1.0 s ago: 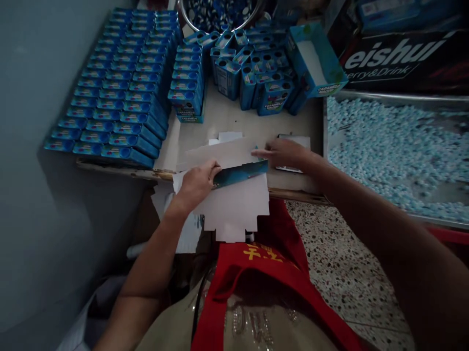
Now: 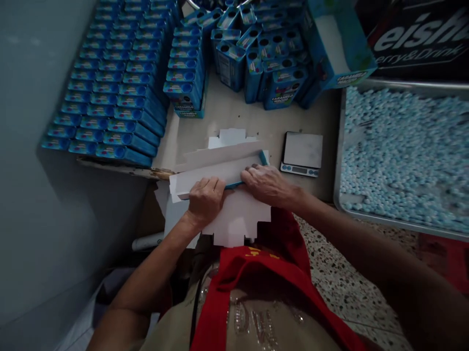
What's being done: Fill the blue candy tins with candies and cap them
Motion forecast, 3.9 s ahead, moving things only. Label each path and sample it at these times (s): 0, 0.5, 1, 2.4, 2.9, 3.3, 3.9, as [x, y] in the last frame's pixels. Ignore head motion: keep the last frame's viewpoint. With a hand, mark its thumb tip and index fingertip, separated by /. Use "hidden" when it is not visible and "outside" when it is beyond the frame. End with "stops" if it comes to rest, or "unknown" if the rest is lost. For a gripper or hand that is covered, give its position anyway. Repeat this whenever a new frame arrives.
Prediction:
blue and white cardboard display tray: [220, 172] [228, 178] [230, 158] [231, 176] [241, 200] [237, 204] [249, 210]
left hand: [230, 188]/[222, 190] [210, 186]/[218, 193] [224, 140]/[234, 145] [229, 203]/[221, 193] [219, 179]/[199, 165] [228, 184]/[228, 179] [232, 178]/[220, 167]
right hand: [241, 183]/[247, 182] [254, 198]/[242, 195] [250, 172]/[235, 173] [244, 187]/[242, 195] [242, 173]/[240, 157] [246, 182]/[236, 175] [251, 174]/[249, 163]

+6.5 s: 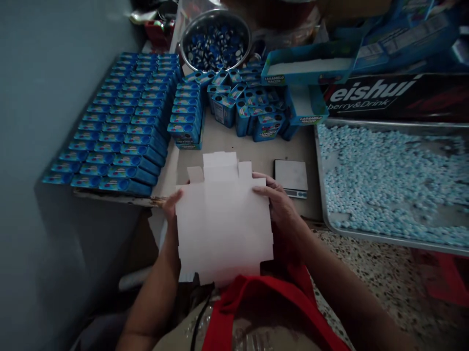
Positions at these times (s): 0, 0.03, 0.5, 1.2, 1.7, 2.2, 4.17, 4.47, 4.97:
blue and white cardboard display tray: [224, 220] [225, 223] [239, 218] [243, 223] [245, 229] [223, 201] [234, 208] [231, 193] [226, 193]
left hand: [186, 185]/[204, 184] [188, 188]/[205, 186] [220, 177]/[216, 170] [226, 181]/[226, 176] [221, 191]/[222, 171] [233, 214]/[230, 195] [218, 195]/[216, 206] [219, 176]/[227, 169] [219, 201]/[216, 200]
right hand: [254, 190]/[251, 177] [254, 190]/[251, 177] [239, 177]/[233, 178] [241, 177]/[233, 172] [231, 190]/[233, 186] unknown

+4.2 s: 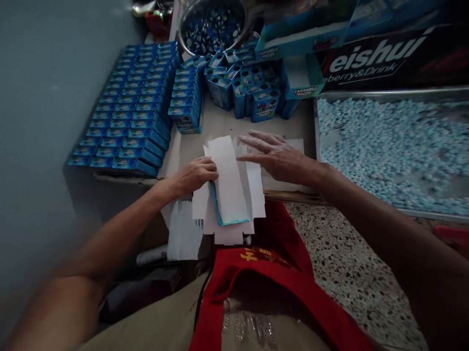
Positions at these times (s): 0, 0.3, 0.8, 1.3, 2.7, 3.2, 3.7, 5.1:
blue and white cardboard display tray: [229, 183] [223, 166] [219, 169] [220, 170] [240, 199] [235, 203] [237, 206] [241, 208]
left hand: [213, 172]/[212, 182] [211, 150]/[219, 145] [215, 178]/[213, 178] [211, 189]/[210, 193] unknown
right hand: [264, 159]/[240, 161] [239, 172]/[232, 172] [227, 180]/[227, 177] [224, 185]/[229, 184] [259, 183]/[260, 172] [251, 184]/[247, 178] [247, 180]/[244, 179] [236, 175]/[233, 168]

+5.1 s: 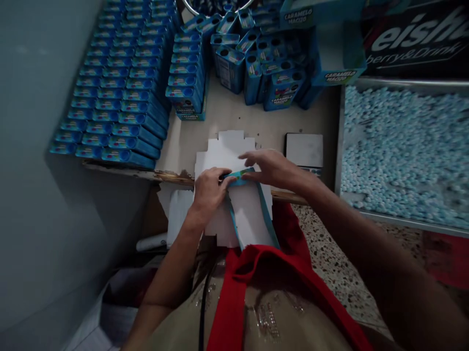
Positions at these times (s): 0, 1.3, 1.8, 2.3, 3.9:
blue and white cardboard display tray: [249, 213] [242, 206] [221, 183] outside outside
left hand: [234, 178]/[234, 173] [227, 167]/[226, 172] [208, 154]/[204, 139] [215, 161]/[205, 136] unknown

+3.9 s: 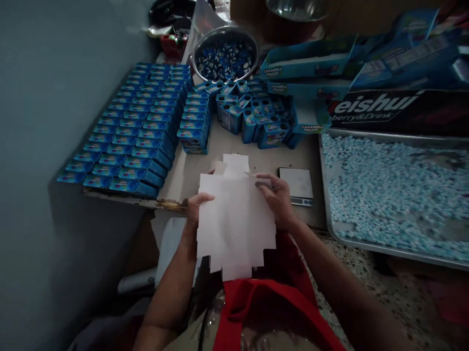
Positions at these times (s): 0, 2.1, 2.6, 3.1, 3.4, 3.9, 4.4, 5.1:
blue and white cardboard display tray: [235, 220] [248, 228] [229, 220] [216, 198] [222, 192] [227, 189] [227, 189] [239, 204]

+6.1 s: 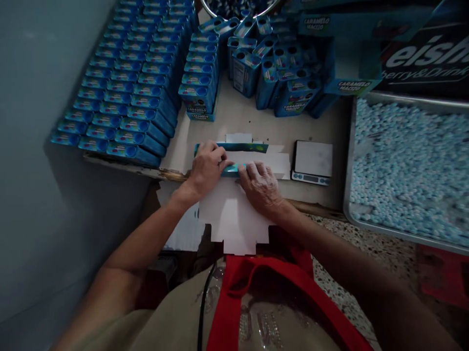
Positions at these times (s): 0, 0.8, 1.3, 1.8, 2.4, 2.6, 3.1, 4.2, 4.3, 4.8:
blue and white cardboard display tray: [240, 160] [238, 193] [250, 196] [254, 203] [255, 207] [257, 211] [249, 215] outside outside outside
flat white die-cut cardboard blank: [236, 205] [236, 205] [236, 205] [236, 205] [236, 205] [236, 205] [236, 205] [236, 205] [236, 205] [250, 191]
left hand: [229, 162]/[224, 164] [233, 182]/[220, 171] [226, 165]/[233, 158] [234, 166]/[234, 166] [245, 169]/[239, 168] [242, 176]/[241, 175] [241, 174]/[246, 161] [231, 151]/[226, 129] [231, 153]/[229, 136] [228, 131]/[222, 110]
right hand: [240, 177]/[237, 168] [261, 185]/[250, 192] [260, 162]/[257, 154] [259, 166]/[252, 165] [261, 167]/[255, 161] [264, 165]/[254, 169] [253, 176]/[252, 174] unknown

